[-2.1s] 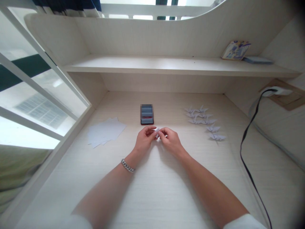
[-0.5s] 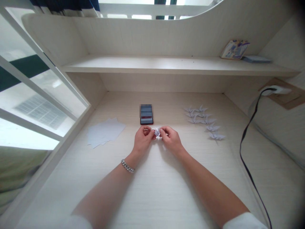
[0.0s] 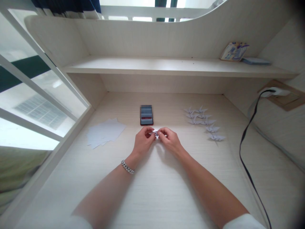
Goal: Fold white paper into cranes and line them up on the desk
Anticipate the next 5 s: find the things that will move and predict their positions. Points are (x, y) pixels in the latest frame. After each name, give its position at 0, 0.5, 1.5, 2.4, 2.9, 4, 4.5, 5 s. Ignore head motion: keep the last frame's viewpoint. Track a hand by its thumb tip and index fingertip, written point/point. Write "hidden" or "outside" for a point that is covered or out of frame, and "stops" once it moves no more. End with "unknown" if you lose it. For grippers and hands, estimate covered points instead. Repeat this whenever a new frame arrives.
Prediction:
left hand: (156, 134)/(154, 131) (156, 134)/(156, 132) (156, 133)/(155, 132) (156, 133)/(156, 137) (157, 133)/(157, 140) (155, 131)/(155, 136) (155, 131)/(155, 136) (158, 132)/(159, 136)
right hand: (159, 133)/(157, 134) (160, 133)/(158, 131) (160, 134)/(158, 138) (157, 136)/(159, 141) (159, 132)/(159, 138) (163, 128)/(163, 135) (166, 127)/(168, 137) (161, 130)/(163, 135)

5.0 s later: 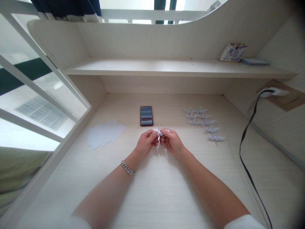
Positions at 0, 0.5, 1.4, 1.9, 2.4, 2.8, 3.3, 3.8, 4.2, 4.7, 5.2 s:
white paper crane: (159, 134) (159, 133) (161, 132) (161, 133) (159, 133) (159, 133) (158, 132) (159, 132) (158, 131) (157, 128) (162, 128)
left hand: (158, 133)/(159, 137) (154, 132)/(154, 137) (155, 132)/(155, 136) (155, 131)/(153, 133) (157, 132)/(156, 137) (155, 132)/(155, 137) (155, 132)/(154, 136) (155, 131)/(154, 136) (153, 130)/(152, 133) (153, 129)/(153, 133) (159, 134)/(159, 137)
right hand: (161, 130)/(163, 136) (163, 129)/(164, 134) (165, 129)/(166, 134) (164, 130)/(166, 135) (161, 131)/(164, 137) (163, 128)/(162, 135) (169, 125)/(166, 135) (164, 128)/(164, 133) (167, 127)/(167, 132) (165, 130)/(166, 130) (164, 129)/(163, 130)

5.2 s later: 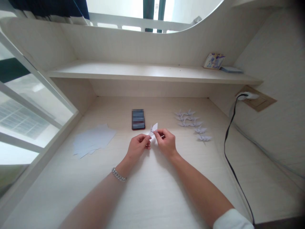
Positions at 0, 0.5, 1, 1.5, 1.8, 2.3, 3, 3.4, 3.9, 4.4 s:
white paper crane: (153, 131) (169, 125) (186, 130) (186, 130) stops
left hand: (150, 138)/(150, 141) (153, 141)/(153, 143) (154, 142)/(153, 145) (154, 142)/(153, 146) (154, 143)/(153, 146) (153, 142)/(153, 146) (154, 142)/(153, 146) (153, 142)/(153, 146) (154, 144)/(155, 146) (124, 160)/(124, 158)
right hand: (156, 133)/(155, 133) (171, 127)/(170, 127) (188, 131)/(187, 132) (188, 132)/(187, 131) (189, 131)/(188, 132) (189, 132)/(188, 132) (189, 132)/(189, 132) (189, 132)/(191, 132) (172, 146)/(171, 149) (169, 154)/(168, 157)

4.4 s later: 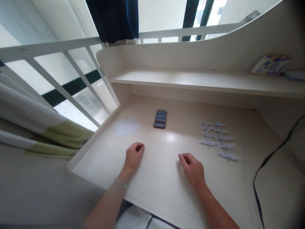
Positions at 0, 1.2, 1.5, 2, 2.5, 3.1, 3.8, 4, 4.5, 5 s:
square white paper sheet: (130, 127) (134, 124) (154, 144) (166, 151) (166, 153) (168, 155) (171, 158) (170, 158) (169, 155) (168, 155)
left hand: (144, 147)/(144, 146) (132, 123)/(131, 124) (152, 139)/(150, 142) (156, 141)/(155, 141) (158, 144)/(158, 142) (157, 150)/(157, 146) (164, 165)/(167, 165) (163, 167)/(166, 166) (162, 160)/(165, 158) (162, 156)/(161, 149)
right hand: (181, 156)/(180, 159) (179, 153)/(180, 155) (179, 149)/(176, 149) (178, 154)/(177, 156) (178, 156)/(177, 157) (181, 152)/(180, 151) (182, 170)/(180, 162) (181, 170)/(176, 166) (179, 161)/(175, 159) (178, 158)/(176, 158)

